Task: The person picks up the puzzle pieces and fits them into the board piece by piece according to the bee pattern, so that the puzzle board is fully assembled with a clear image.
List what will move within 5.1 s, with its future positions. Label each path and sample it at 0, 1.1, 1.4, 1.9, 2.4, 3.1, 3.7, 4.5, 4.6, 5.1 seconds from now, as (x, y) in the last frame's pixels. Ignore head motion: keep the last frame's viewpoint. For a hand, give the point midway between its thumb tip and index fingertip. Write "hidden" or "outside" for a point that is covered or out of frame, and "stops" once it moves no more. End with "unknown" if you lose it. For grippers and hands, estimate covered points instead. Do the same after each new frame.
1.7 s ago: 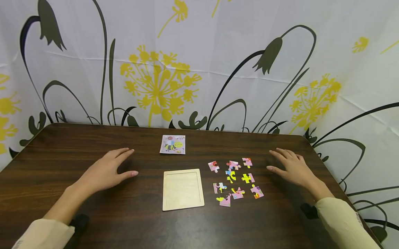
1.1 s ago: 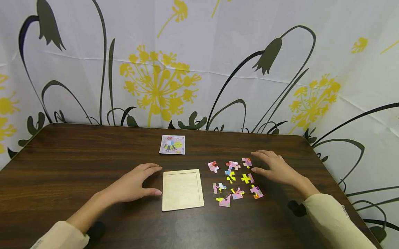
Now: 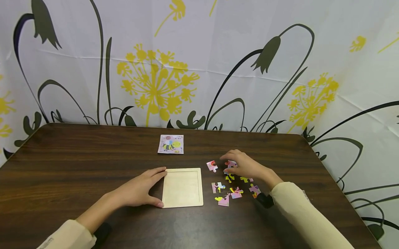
pink corner puzzle piece with red flower: (212, 166) (212, 167) (212, 166) (212, 166) (210, 163) (189, 170) (176, 178) (173, 177) stops
right hand: (214, 164) (207, 165) (206, 165) (207, 165) (205, 163) (185, 170) (173, 177) (170, 176) stops

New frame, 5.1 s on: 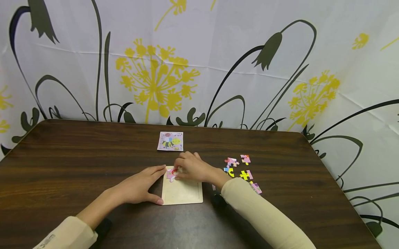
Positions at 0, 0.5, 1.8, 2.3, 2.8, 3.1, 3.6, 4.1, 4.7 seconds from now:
pink edge puzzle piece with red tab: (232, 162) (232, 162) (232, 162) (231, 162) (231, 162) (231, 162) (230, 159) (216, 160) (192, 168)
right hand: (168, 174) (171, 170) (226, 162) (225, 163) (226, 163) (226, 163) (224, 161) (211, 162) (187, 169)

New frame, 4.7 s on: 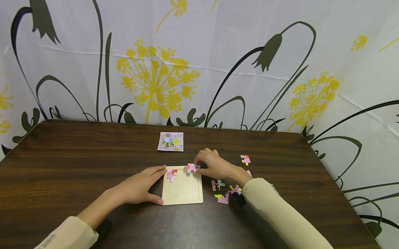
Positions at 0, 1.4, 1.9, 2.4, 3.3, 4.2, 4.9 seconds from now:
pink edge puzzle piece with red tab: (192, 168) (182, 174) stops
right hand: (187, 169) (177, 174) (176, 174) (176, 174) (183, 168) (201, 164) (235, 159)

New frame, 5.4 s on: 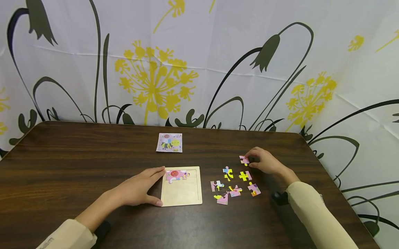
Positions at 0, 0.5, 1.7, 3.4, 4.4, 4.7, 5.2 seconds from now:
pink corner puzzle piece with yellow tab: (244, 160) (244, 160) (245, 160) (229, 161) (197, 175) (193, 176) (191, 175)
right hand: (239, 161) (238, 159) (237, 160) (221, 161) (191, 174) (186, 175) (185, 174)

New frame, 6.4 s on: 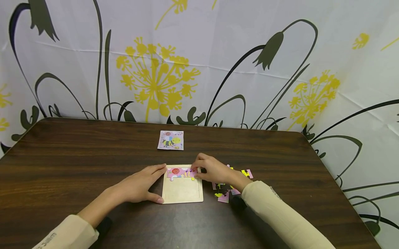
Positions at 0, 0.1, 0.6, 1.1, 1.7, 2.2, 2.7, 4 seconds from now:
right hand: (185, 173) (186, 173) (186, 173) (188, 171) (199, 170) (209, 176) (211, 183) (211, 183)

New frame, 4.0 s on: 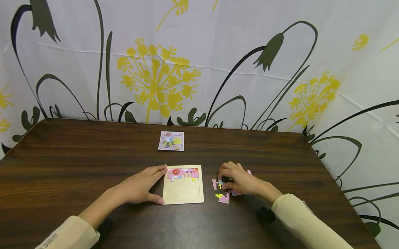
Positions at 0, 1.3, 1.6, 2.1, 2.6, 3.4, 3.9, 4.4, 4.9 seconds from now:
puzzle piece with bee tail and pale blue wing: (218, 184) (217, 177) (211, 176) (197, 179) (186, 182) (174, 183) stops
right hand: (212, 184) (211, 177) (205, 176) (192, 177) (181, 182) (170, 183) stops

